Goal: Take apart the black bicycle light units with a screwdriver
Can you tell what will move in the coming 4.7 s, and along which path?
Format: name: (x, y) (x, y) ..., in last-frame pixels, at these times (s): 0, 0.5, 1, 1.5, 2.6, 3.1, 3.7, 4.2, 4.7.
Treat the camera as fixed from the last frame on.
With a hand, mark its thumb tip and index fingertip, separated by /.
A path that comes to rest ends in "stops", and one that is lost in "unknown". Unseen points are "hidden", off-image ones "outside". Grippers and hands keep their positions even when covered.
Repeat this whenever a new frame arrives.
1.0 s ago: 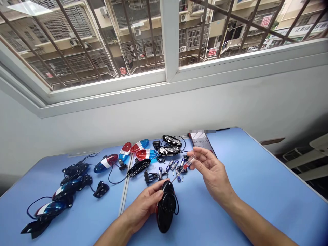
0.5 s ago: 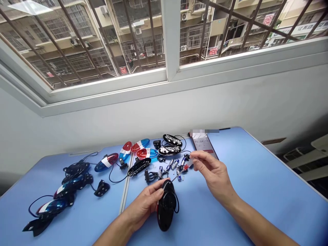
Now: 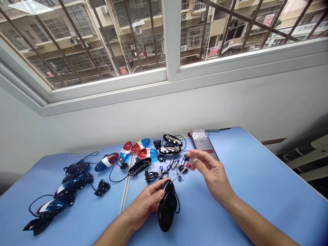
black bicycle light base with cable: (167, 206) (167, 205) (167, 205) (167, 205) (157, 183) (161, 193) (166, 205) (170, 205) (171, 205)
red, white and blue light cover: hidden hidden hidden hidden (153, 181) (153, 191) (157, 204) (164, 206) (165, 205)
left hand: (166, 191)/(171, 180) (166, 191)/(171, 180) (167, 190)/(172, 179) (166, 190)/(171, 179) (160, 186)/(157, 168) (158, 182)/(160, 171) (164, 186)/(170, 188) (173, 199)/(173, 184) (175, 201)/(173, 185)
right hand: (192, 160)/(189, 153) (191, 159)/(194, 152) (193, 159)/(195, 148) (194, 160)/(195, 158) (193, 163)/(193, 161) (196, 160)/(197, 156) (184, 175)/(177, 176) (174, 186)/(171, 188) (178, 187)/(176, 191)

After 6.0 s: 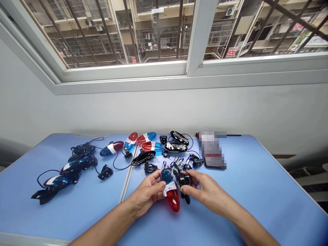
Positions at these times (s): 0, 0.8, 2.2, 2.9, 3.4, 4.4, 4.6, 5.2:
black bicycle light base with cable: (182, 182) (188, 172) (190, 173) (183, 169) (178, 171) (174, 166) (173, 166) (176, 166)
red, white and blue light cover: (171, 190) (165, 183) (166, 200) stops
blue and silver AA battery: hidden (191, 171) (189, 177) (183, 174) (181, 175) (177, 167) (177, 167) (180, 168)
blue and silver AA battery: hidden hidden (192, 169) (181, 164) (175, 167) (171, 166) (170, 165) (174, 166)
left hand: (169, 182)/(172, 174) (164, 175)/(164, 164) (179, 174)/(178, 157) (174, 167)/(174, 164) (177, 172)/(183, 166) (172, 167)/(172, 160) (172, 166)/(172, 159) (173, 169)/(171, 160)
right hand: (182, 186)/(181, 183) (191, 173)/(187, 172) (194, 166)/(184, 175) (195, 152)/(181, 174) (182, 168)/(180, 169) (180, 173)/(178, 176) (178, 174)/(176, 169) (180, 173)/(178, 170)

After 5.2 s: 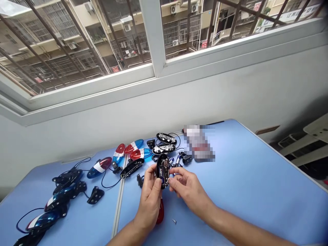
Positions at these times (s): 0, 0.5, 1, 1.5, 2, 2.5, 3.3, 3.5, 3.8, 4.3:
left hand: (159, 175)/(158, 165) (161, 178)/(160, 166) (164, 179)/(161, 167) (164, 180)/(161, 163) (162, 177)/(159, 161) (165, 178)/(162, 161) (163, 177)/(162, 160) (162, 176)/(162, 160) (162, 175)/(161, 160) (160, 172)/(159, 158)
right hand: (166, 178)/(166, 174) (168, 174)/(169, 175) (170, 174)/(171, 174) (169, 178)/(167, 173) (168, 178)/(165, 169) (170, 168)/(172, 168) (173, 167)/(168, 163) (173, 168)/(167, 163) (172, 169)/(167, 163) (171, 168)/(175, 169)

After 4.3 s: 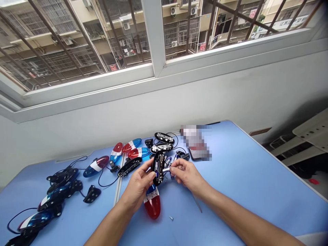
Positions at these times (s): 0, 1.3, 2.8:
black bicycle light base with cable: (158, 169) (158, 170) (160, 176)
left hand: (158, 170)/(157, 157) (155, 166)/(160, 159) (161, 173)/(163, 162)
right hand: (169, 167)/(172, 168) (159, 185)/(165, 187) (164, 174)/(164, 170)

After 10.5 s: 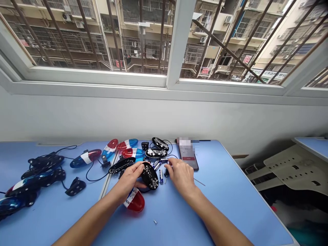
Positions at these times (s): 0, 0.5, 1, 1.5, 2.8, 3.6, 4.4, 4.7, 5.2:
black bicycle light base with cable: (150, 176) (157, 171) (159, 171) (159, 173) stops
red, white and blue light cover: (133, 199) (133, 199) (128, 202) (138, 192) (135, 152) stops
assembled red, white and blue bicycle light: (86, 159) (86, 159) (86, 159) (86, 159) (86, 159) (63, 150) (149, 197) (135, 189) (146, 198)
left hand: (149, 163)/(151, 165) (145, 162)/(146, 155) (119, 213)/(127, 184) (125, 194)/(130, 194) (96, 166)/(101, 161) (69, 153)/(70, 140) (141, 197)/(152, 191) (128, 192)/(138, 185) (138, 201)/(148, 191)
right hand: (167, 164)/(166, 163) (162, 170)/(161, 169) (166, 168)/(170, 164) (171, 162)/(171, 158) (148, 202)/(142, 198) (153, 199)/(144, 196) (173, 180)/(167, 182) (162, 220)/(158, 220) (166, 178)/(161, 173)

